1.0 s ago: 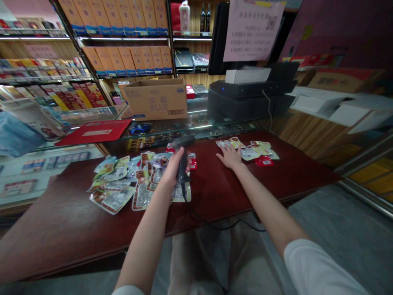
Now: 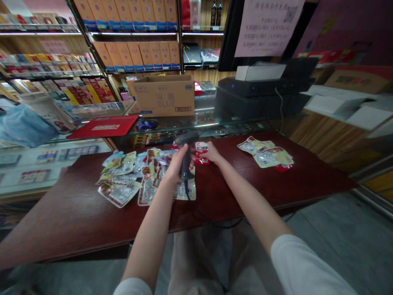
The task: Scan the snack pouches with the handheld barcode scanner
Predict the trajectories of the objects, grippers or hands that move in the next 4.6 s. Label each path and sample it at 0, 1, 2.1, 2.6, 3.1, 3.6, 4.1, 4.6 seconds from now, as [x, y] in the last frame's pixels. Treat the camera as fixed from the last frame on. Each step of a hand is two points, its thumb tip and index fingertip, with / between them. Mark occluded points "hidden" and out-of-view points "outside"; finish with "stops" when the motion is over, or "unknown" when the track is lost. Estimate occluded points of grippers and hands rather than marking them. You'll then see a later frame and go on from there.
black handheld barcode scanner: [185, 151] [212, 167] [164, 153] [173, 156] [179, 155] [186, 155] [211, 165] [214, 168]
small red snack packet: [201, 153] [234, 148] [242, 152] [244, 156] stops
small red snack packet: [180, 147] [180, 147] [180, 147] [185, 149] [186, 148] [215, 154] [238, 146] [239, 148]
left hand: [188, 143]/[194, 151] [221, 162]/[218, 170] [168, 149]/[166, 152] [177, 152]/[173, 156] unknown
right hand: [200, 156]/[205, 147] [233, 142]/[236, 140] [238, 146]/[243, 138] [189, 148]/[184, 144] [191, 151]/[193, 151] [219, 158]/[218, 147] [238, 141]/[239, 138] [239, 141]/[239, 138]

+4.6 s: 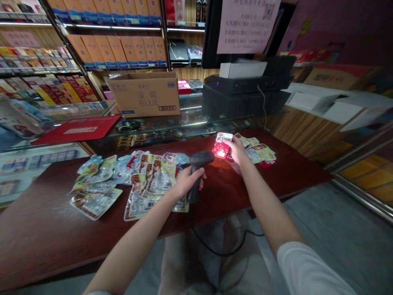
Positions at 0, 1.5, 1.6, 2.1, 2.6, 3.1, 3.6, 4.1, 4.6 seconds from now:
black handheld barcode scanner: [196, 170] [160, 156] [160, 155] [173, 159] [181, 162] [180, 161] [194, 170] [192, 168] [180, 160]
small red snack packet: [222, 147] [236, 154] stops
light blue spouted pouch: [177, 159] [180, 158] [185, 153] [224, 157] [221, 151] [238, 151] [235, 154] [232, 154] [260, 144]
left hand: [206, 168]/[204, 176] [168, 150]/[166, 156] [168, 149]/[166, 155] [183, 155]/[182, 161] [193, 160]/[189, 165] [191, 159]/[187, 163] [203, 168]/[201, 171] [201, 164]/[201, 169] [187, 155]/[189, 160]
right hand: [223, 140]/[224, 137] [197, 157]/[197, 156] [203, 149]/[203, 148] [222, 139]/[224, 140] [226, 136]/[229, 140] [244, 133]/[234, 134] [238, 134]/[231, 134] [236, 135]/[229, 135] [278, 131]/[266, 128]

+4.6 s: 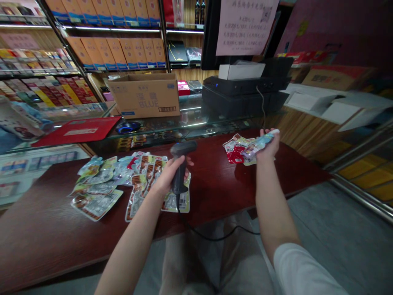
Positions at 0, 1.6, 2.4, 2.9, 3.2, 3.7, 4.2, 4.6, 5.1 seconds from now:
black handheld barcode scanner: [181, 161] [151, 161] [184, 158] [195, 167] [196, 168] [191, 164] [190, 163] [197, 168] [198, 169]
yellow snack pouch: hidden hidden [224, 145] [221, 146] [221, 146] [240, 138] [246, 140] [231, 141] [230, 140]
left hand: [187, 156]/[190, 160] [157, 153]/[160, 160] [192, 154]/[194, 159] [202, 164]/[202, 168] [204, 164]/[201, 172] [200, 161]/[200, 165] [198, 160]/[199, 164] [205, 165]/[205, 170] [207, 166]/[206, 172]

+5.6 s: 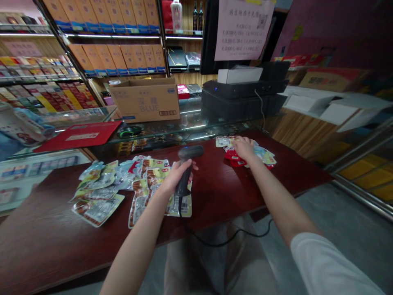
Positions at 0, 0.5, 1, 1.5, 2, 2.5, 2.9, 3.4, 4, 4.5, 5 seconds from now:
black handheld barcode scanner: [186, 164] [176, 160] [166, 157] [166, 156] [172, 160] [202, 174] [201, 175] [195, 169] [175, 158] [162, 156] [159, 155]
yellow snack pouch: [181, 202] [181, 202] [181, 202] [182, 193] [202, 170] [223, 152] [223, 152] [230, 147] [244, 148] [241, 150] [241, 150]
left hand: [194, 159]/[195, 164] [183, 153]/[185, 159] [171, 150]/[176, 157] [171, 149]/[174, 155] [179, 153]/[182, 159] [210, 171]/[208, 177] [211, 172]/[207, 179] [204, 165]/[203, 170] [181, 153]/[183, 158] [166, 147]/[171, 152] [161, 148]/[170, 152]
right hand: [235, 144]/[231, 142] [223, 153]/[225, 147] [202, 163]/[202, 161] [194, 179]/[196, 176] [209, 156]/[209, 151] [232, 141]/[235, 141] [231, 142]/[235, 143] [241, 140]/[244, 137] [227, 155]/[229, 152] [189, 167]/[189, 160] [161, 187]/[158, 167]

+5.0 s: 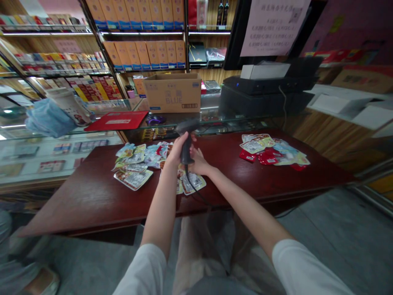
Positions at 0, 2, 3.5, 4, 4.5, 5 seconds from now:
black handheld barcode scanner: [186, 138] hidden [178, 143] [208, 148] [216, 154] [213, 155]
yellow snack pouch: [192, 182] [192, 182] [225, 155] [248, 135] [245, 136] [251, 137]
right hand: [182, 169]/[179, 152] [184, 160]/[185, 149] [218, 144]/[221, 146] [247, 124]/[246, 127] [245, 127]/[243, 129] [250, 130]/[250, 132]

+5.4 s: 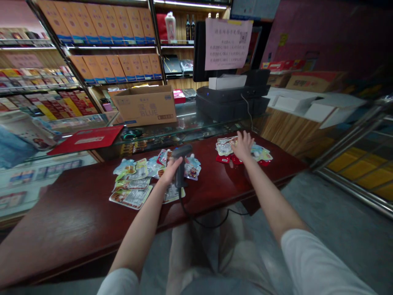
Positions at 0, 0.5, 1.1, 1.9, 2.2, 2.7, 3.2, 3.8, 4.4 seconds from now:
black handheld barcode scanner: [180, 162] [176, 165] [171, 168] [181, 174] [184, 176] [180, 171] [175, 168] [162, 163] [165, 164]
yellow snack pouch: [228, 146] [241, 155] stops
light blue spouted pouch: [192, 168] [192, 168] [196, 173] [216, 157] [214, 158] [224, 151] [238, 150] stops
yellow snack pouch: [176, 162] [176, 162] [176, 162] [176, 162] [176, 162] [176, 162] [176, 162] [177, 163] [188, 157]
right hand: [232, 142]/[239, 133] [205, 159]/[206, 153] [194, 173]/[198, 157] [218, 151]/[218, 149] [217, 152]/[217, 151] [224, 147]/[226, 143] [241, 148]/[241, 144] [176, 161]/[183, 160] [187, 154]/[193, 145]

